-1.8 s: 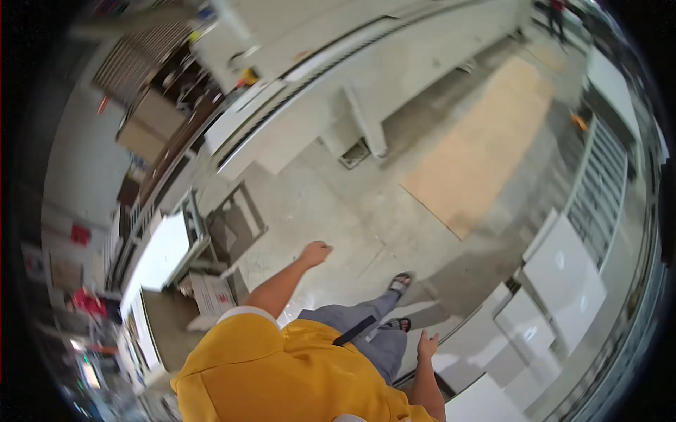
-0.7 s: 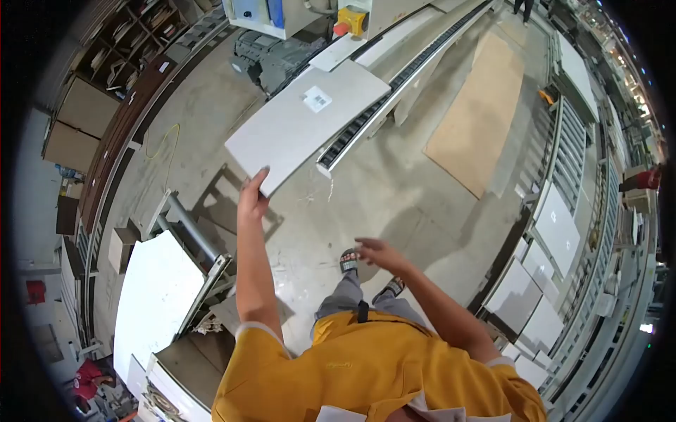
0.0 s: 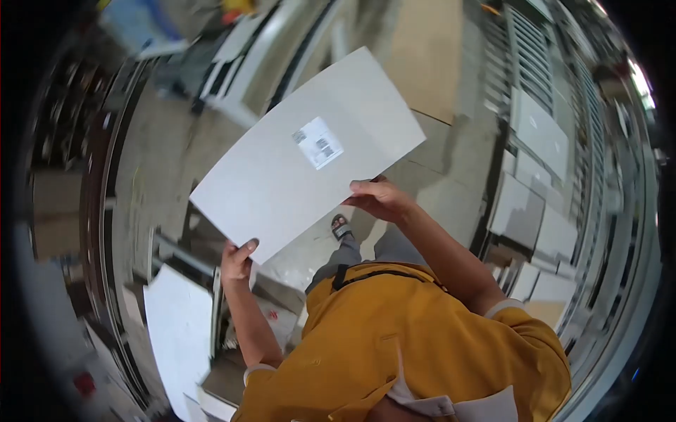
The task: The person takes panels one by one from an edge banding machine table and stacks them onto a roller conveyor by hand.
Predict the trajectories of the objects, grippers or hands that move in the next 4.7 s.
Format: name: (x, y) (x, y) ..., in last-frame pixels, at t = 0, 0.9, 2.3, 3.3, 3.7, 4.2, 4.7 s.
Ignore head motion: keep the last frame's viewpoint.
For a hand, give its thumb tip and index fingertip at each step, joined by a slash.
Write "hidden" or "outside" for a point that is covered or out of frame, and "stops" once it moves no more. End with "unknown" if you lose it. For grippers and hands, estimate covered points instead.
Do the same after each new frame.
narrow light grey panel with label: (312, 156) (536, 165) (544, 166) stops
long light grey panel with label: (520, 213) (520, 213) (520, 213) (536, 207) stops
left hand: (253, 245)/(250, 228) (489, 140)/(479, 149) (525, 163)/(518, 161) (512, 186)/(506, 185) (505, 186)/(499, 183) (484, 178)/(473, 177) (278, 194)/(283, 202)
right hand: (356, 186)/(341, 177) (516, 189)/(510, 187) (535, 182)/(535, 190) (512, 219)/(505, 235) (507, 218)/(504, 232) (500, 205)/(502, 203) (496, 207)/(500, 201)

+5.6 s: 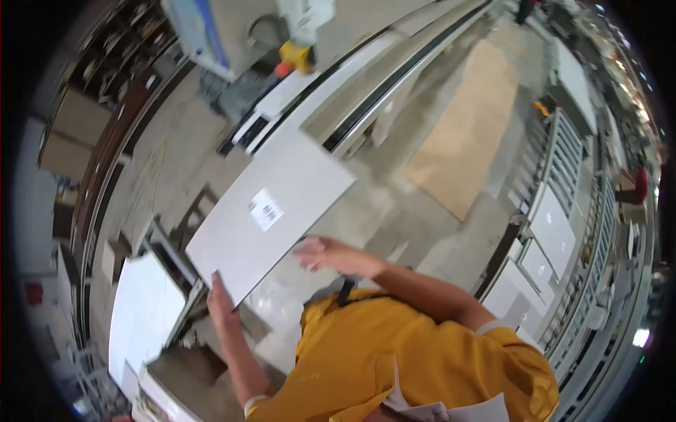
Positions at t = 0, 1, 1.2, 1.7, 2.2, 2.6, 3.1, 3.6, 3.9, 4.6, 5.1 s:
narrow light grey panel with label: (269, 214) (406, 154) (424, 172) (466, 203) (468, 200) (456, 185) (443, 169) (438, 162) (440, 174) (412, 181) (384, 172)
narrow light grey panel with label: hidden hidden hidden (369, 52) (348, 67) (323, 89) (293, 107) (271, 128) (264, 134) (213, 216) (215, 250)
left hand: (214, 274)/(221, 271) (311, 201)/(307, 196) (320, 190)/(326, 196) (316, 104)/(320, 112) (315, 106)/(320, 107) (294, 128)/(298, 127) (264, 161)/(269, 160) (230, 187)/(234, 186) (241, 171)/(245, 168) (181, 250)/(189, 242) (155, 253)/(163, 237)
right hand: (307, 257)/(300, 248) (437, 183)/(419, 171) (471, 192)/(454, 179) (506, 224)/(493, 208) (507, 214)/(495, 199) (496, 190)/(484, 178) (485, 168)/(472, 158) (483, 156)/(464, 148) (482, 174)/(466, 165) (454, 187)/(437, 175) (427, 193)/(405, 181)

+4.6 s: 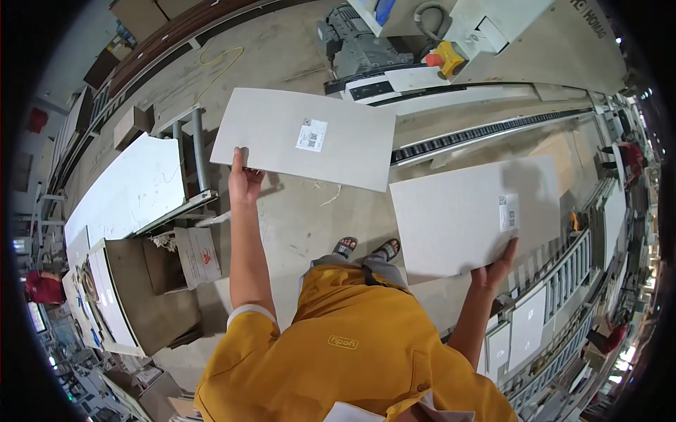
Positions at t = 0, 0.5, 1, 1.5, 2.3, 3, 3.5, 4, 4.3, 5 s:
narrow light grey panel with label: (475, 216) (496, 209) (497, 251) (504, 318) (495, 357) (477, 375) (477, 388) (480, 385) (482, 379) (471, 369)
narrow light grey panel with label: (306, 137) (305, 169) (480, 161) (525, 265) (516, 339) (476, 349) stops
left hand: (237, 150)/(248, 147) (221, 134)/(234, 125) (444, 149)/(432, 141) (517, 252)/(507, 247) (501, 335)/(489, 335) (470, 343)/(459, 340) (468, 346)/(460, 336) (474, 345)/(469, 333) stops
right hand: (517, 240)/(508, 224) (506, 233)/(492, 214) (491, 266)/(480, 252) (499, 328)/(492, 317) (494, 364)/(482, 365) (487, 385)/(475, 386) (490, 397)/(478, 399) (489, 393)/(480, 393) (491, 388)/(482, 391) (474, 371)/(475, 375)

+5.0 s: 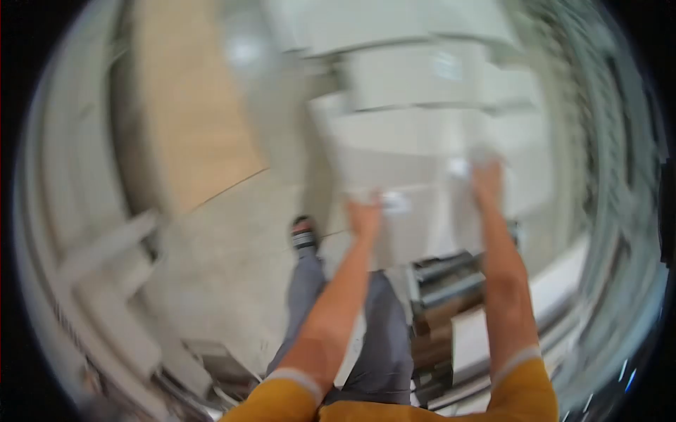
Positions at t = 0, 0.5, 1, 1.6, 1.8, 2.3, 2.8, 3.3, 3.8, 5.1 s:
narrow light grey panel with label: (465, 174) (466, 195) stops
narrow light grey panel with label: (389, 185) (392, 215) stops
narrow light grey panel with label: hidden (109, 406) (119, 387) outside (108, 398) (212, 192) (439, 119) (434, 112) (524, 152) (471, 171)
left hand: (378, 197)/(346, 198) (151, 416)/outside (142, 411)/(150, 409) outside/(142, 421) (101, 396)/(107, 388) (94, 107)/(105, 132) (407, 43)/(374, 48) (400, 34)/(368, 44) (502, 95)/(486, 71) (439, 171)/(445, 145)
right hand: (475, 167)/(490, 157) (296, 291)/(308, 268) (160, 401)/(160, 389) (113, 420)/(123, 416) outside/(131, 420) (350, 324)/(356, 317) (449, 192)/(440, 216) (443, 175)/(439, 199) (514, 208)/(505, 229) (467, 229)/(464, 247)

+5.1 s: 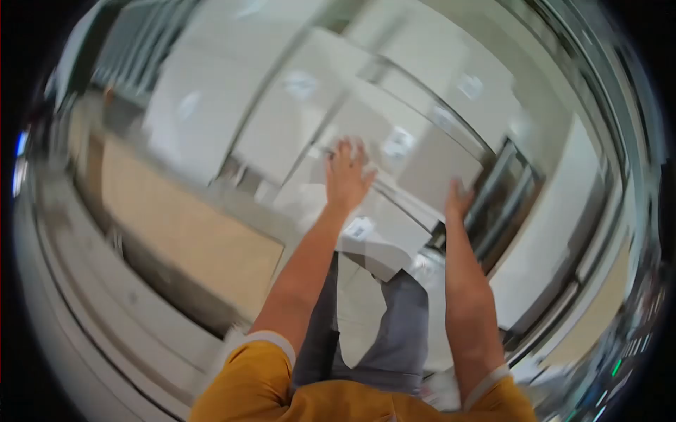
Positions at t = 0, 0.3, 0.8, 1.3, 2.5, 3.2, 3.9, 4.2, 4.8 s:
narrow light grey panel with label: (399, 150) (413, 162) stops
wide light grey panel with label: outside outside outside outside outside (197, 132) (216, 60) stops
left hand: (369, 178)/(356, 154) (279, 390)/(264, 391) outside outside outside (164, 186)/(189, 185) (210, 310)/(218, 318) outside/(255, 421) outside
right hand: (453, 184)/(467, 196) (369, 277)/(395, 254) outside/(297, 413) outside outside (335, 331)/(344, 322) (332, 337)/(340, 325) (350, 339)/(357, 324) (263, 413)/(261, 403)

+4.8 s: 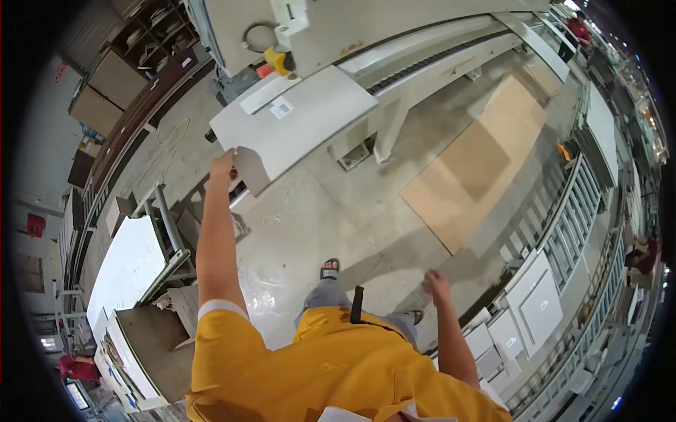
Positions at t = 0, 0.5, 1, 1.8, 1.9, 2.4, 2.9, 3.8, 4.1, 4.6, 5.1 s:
narrow light grey panel with label: (477, 343) (477, 343) (477, 343) (477, 343) (477, 343) (477, 343) (477, 343) (477, 343) (477, 343) (477, 343) (458, 348)
wide light grey panel with label: (540, 306) (540, 306) (540, 306) (540, 306) (540, 306) (544, 304) (537, 320) (545, 320) stops
wide light grey panel with label: (294, 124) (253, 161) (245, 230) (504, 255) (502, 252) (514, 261) (518, 277) (523, 290) (521, 290) (528, 290) (529, 288)
left hand: (233, 149)/(233, 158) (193, 182)/(200, 187) (187, 211)/(190, 214) (535, 214)/(522, 216) (544, 220)/(533, 219) (550, 244)/(545, 238) (550, 260)/(544, 253) (537, 278)/(538, 261) (538, 278)/(539, 261) (542, 285)/(541, 266) (495, 276)/(493, 260)
right hand: (427, 275)/(427, 271) (324, 149)/(333, 149) (301, 239)/(307, 242) (513, 308)/(503, 308) (518, 311)/(514, 314) (527, 306)/(536, 309) (531, 338)/(526, 351) (536, 337)/(530, 350) (536, 335)/(530, 349) (490, 360)/(482, 372) (448, 371)/(437, 373)

